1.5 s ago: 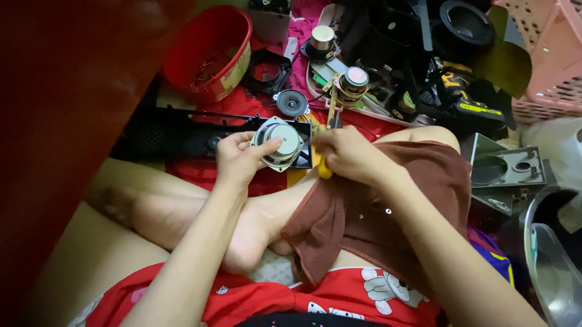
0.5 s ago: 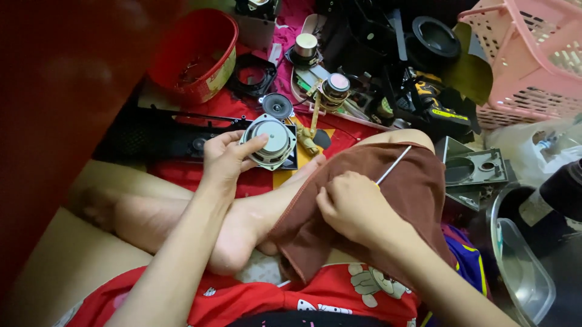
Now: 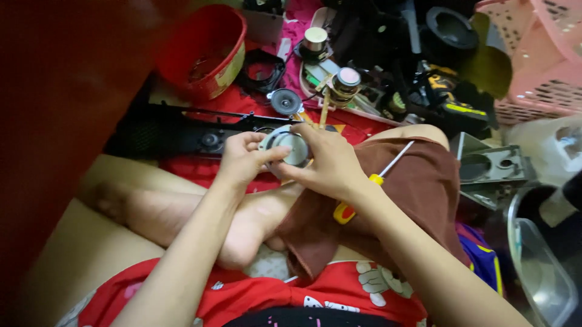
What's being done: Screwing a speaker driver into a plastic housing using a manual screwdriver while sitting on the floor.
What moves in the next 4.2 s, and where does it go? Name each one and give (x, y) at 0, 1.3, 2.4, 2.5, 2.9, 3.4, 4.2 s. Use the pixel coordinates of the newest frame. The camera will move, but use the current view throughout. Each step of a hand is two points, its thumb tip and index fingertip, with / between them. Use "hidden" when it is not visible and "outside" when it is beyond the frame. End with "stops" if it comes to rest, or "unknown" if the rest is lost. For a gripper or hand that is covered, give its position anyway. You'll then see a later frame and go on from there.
silver square-framed speaker driver: (286, 149) (310, 130) (293, 164) (287, 171) (282, 171) stops
long black plastic speaker housing: (202, 135) (204, 132) (215, 148) (212, 155) (209, 159) stops
left hand: (285, 150)/(270, 141) (223, 140)/(215, 147) (227, 176)/(241, 182) (225, 182)/(237, 187) stops
right hand: (279, 169)/(293, 128) (307, 132)/(330, 115) (295, 183)/(289, 145) (289, 192)/(284, 155) (284, 187)/(274, 147) stops

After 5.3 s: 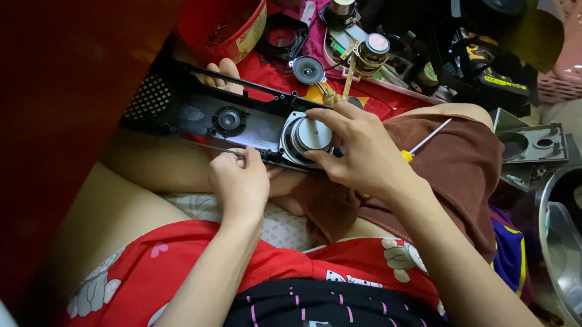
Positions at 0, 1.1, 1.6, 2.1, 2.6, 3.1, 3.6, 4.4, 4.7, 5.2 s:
right hand: (312, 158)/(305, 116) (312, 160)/(302, 116) (312, 160)/(302, 117) (311, 159)/(301, 115) (319, 140)/(328, 98) (382, 106)/(380, 93) (360, 124)/(359, 118) (298, 151)/(307, 118) stops

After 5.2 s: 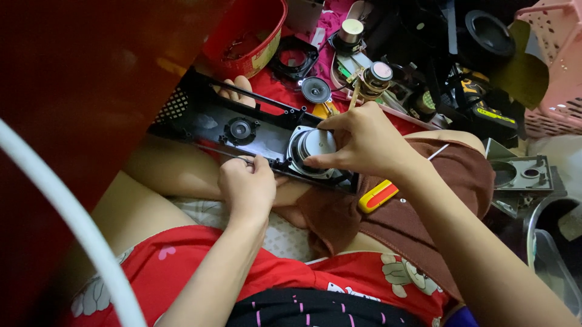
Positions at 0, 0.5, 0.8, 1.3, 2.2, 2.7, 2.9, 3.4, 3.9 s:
silver square-framed speaker driver: (315, 149) (314, 149) (314, 149) (315, 149) (315, 149) (315, 149) (317, 148) (321, 150) (331, 140)
long black plastic speaker housing: (250, 132) (250, 132) (250, 132) (250, 132) (250, 132) (250, 131) (252, 130) (256, 130) (270, 117)
left hand: (254, 158)/(266, 165) (253, 158)/(263, 165) (255, 157)/(266, 165) (251, 158)/(262, 165) (252, 158)/(264, 164) (254, 159)/(263, 165) (257, 158)/(266, 164) (260, 158)/(269, 164) (269, 146)/(275, 158)
right hand: (311, 163)/(317, 130) (311, 163)/(316, 130) (311, 163)/(316, 130) (312, 164)/(317, 131) (311, 163)/(318, 131) (328, 143)/(334, 115) (393, 96)/(387, 96) (424, 129)/(416, 136) (459, 135)/(444, 145)

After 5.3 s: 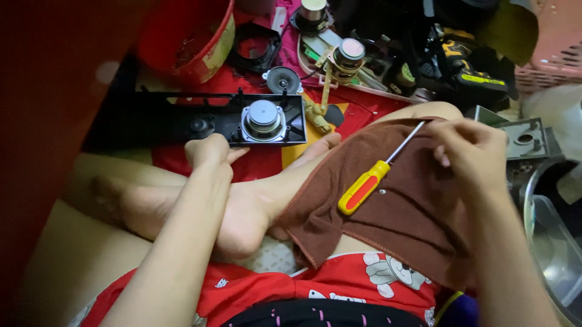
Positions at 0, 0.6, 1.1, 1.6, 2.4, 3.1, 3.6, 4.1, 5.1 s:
yellow and red screwdriver: (377, 173) (377, 173) (377, 173) (377, 173) (361, 149) (361, 149) (363, 173) (363, 173) (371, 156)
long black plastic speaker housing: (200, 120) (198, 120) (188, 117) stops
red plastic tub of screws: (187, 38) (187, 38) (187, 38) (187, 38) (187, 38) (187, 38) (187, 38) (193, 24) (190, 24)
small silver screw: (382, 192) hidden hidden hidden hidden hidden hidden hidden (419, 167)
left hand: (219, 144)/(221, 134) (224, 139)/(222, 127) (321, 126)/(282, 125) (362, 172)/(336, 139) (341, 149)/(335, 138) (340, 149)/(336, 141) (331, 135)/(331, 126) (203, 61)/(173, 44) (360, 173)/(341, 158)
right hand: (438, 128)/(432, 132) (385, 172)/(394, 157) (420, 145)/(421, 138) (365, 187)/(375, 171) (352, 197)/(355, 188) (344, 197)/(351, 197) (395, 125)/(397, 131) (391, 117)/(369, 119) (410, 150)/(402, 149)

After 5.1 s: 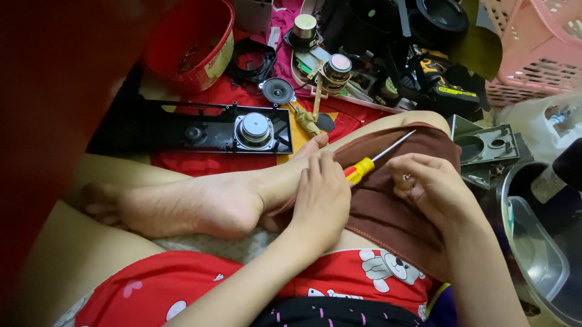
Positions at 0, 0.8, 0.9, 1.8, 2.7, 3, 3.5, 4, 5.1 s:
yellow and red screwdriver: (362, 167) (349, 153) (347, 155) (359, 182) stops
red plastic tub of screws: (189, 45) (189, 45) (189, 45) (189, 45) (194, 34) (215, 25) (289, 49) (358, 115) (378, 113)
left hand: (352, 184)/(334, 170) (332, 160)/(322, 147) (336, 165)/(322, 161) (204, 83)/(208, 94) (177, 71)/(179, 75) (199, 62)/(209, 67) (251, 95)/(260, 108) (299, 144)/(308, 163) (308, 144)/(314, 161)
right hand: (397, 162)/(389, 161) (337, 198)/(334, 189) (333, 195)/(337, 192) (344, 126)/(330, 132) (344, 126)/(330, 133) (341, 127)/(328, 134) (335, 99)/(331, 121) (369, 111)/(364, 119) (359, 143)/(359, 144)

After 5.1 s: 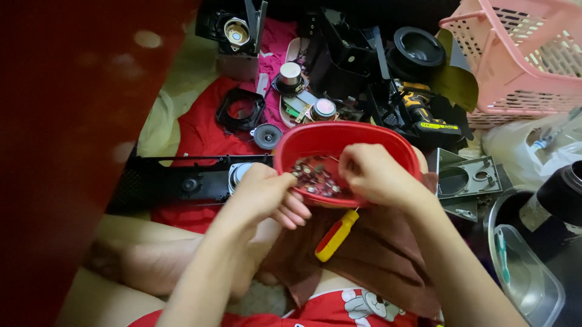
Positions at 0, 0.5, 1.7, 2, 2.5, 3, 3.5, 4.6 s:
yellow and red screwdriver: (347, 220) (347, 220) (347, 220) (347, 220) (347, 220) (347, 220) (347, 220) (373, 170)
red plastic tub of screws: (344, 163) (331, 157) (266, 102) stops
left hand: (292, 185)/(300, 200) (279, 177)/(289, 195) (233, 126)/(242, 138) (234, 114)/(227, 139) (331, 172)/(337, 174) (315, 175)/(320, 169) (318, 179)/(326, 180) (309, 177)/(319, 176)
right hand: (344, 176)/(345, 177) (323, 174)/(319, 172) (358, 149)/(357, 141) (344, 154)/(344, 149) (335, 168)/(334, 170) (320, 176)/(318, 179) (332, 200)/(327, 183) (377, 182)/(367, 153)

